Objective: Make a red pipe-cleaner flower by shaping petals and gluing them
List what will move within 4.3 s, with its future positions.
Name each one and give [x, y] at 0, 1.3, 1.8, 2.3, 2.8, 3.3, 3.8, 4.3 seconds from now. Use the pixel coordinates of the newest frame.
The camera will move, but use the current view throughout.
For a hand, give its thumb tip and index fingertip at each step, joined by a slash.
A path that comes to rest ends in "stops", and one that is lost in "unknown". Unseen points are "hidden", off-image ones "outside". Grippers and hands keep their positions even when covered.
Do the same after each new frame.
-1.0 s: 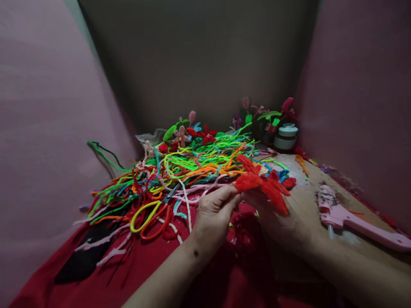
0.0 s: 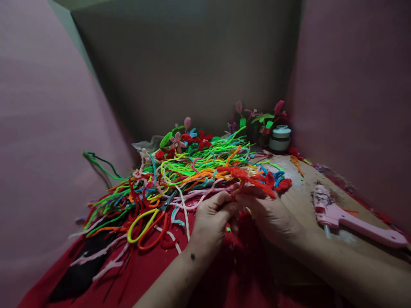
red pipe-cleaner flower: [247, 181] [245, 187] [239, 195] [235, 190] [241, 186] [245, 181] [248, 181] [250, 183]
left hand: [243, 203]/[241, 209] [236, 206]/[230, 197] [216, 189]/[217, 212] [247, 218]/[245, 222] [216, 191]/[229, 212] [234, 203]/[233, 207] [236, 196]/[237, 205] [237, 200]/[241, 214]
right hand: [239, 195]/[234, 192] [243, 199]/[238, 192] [238, 205]/[236, 211] [238, 202]/[235, 205] [239, 199]/[238, 196] [239, 197]/[238, 190] [236, 196]/[229, 189] unknown

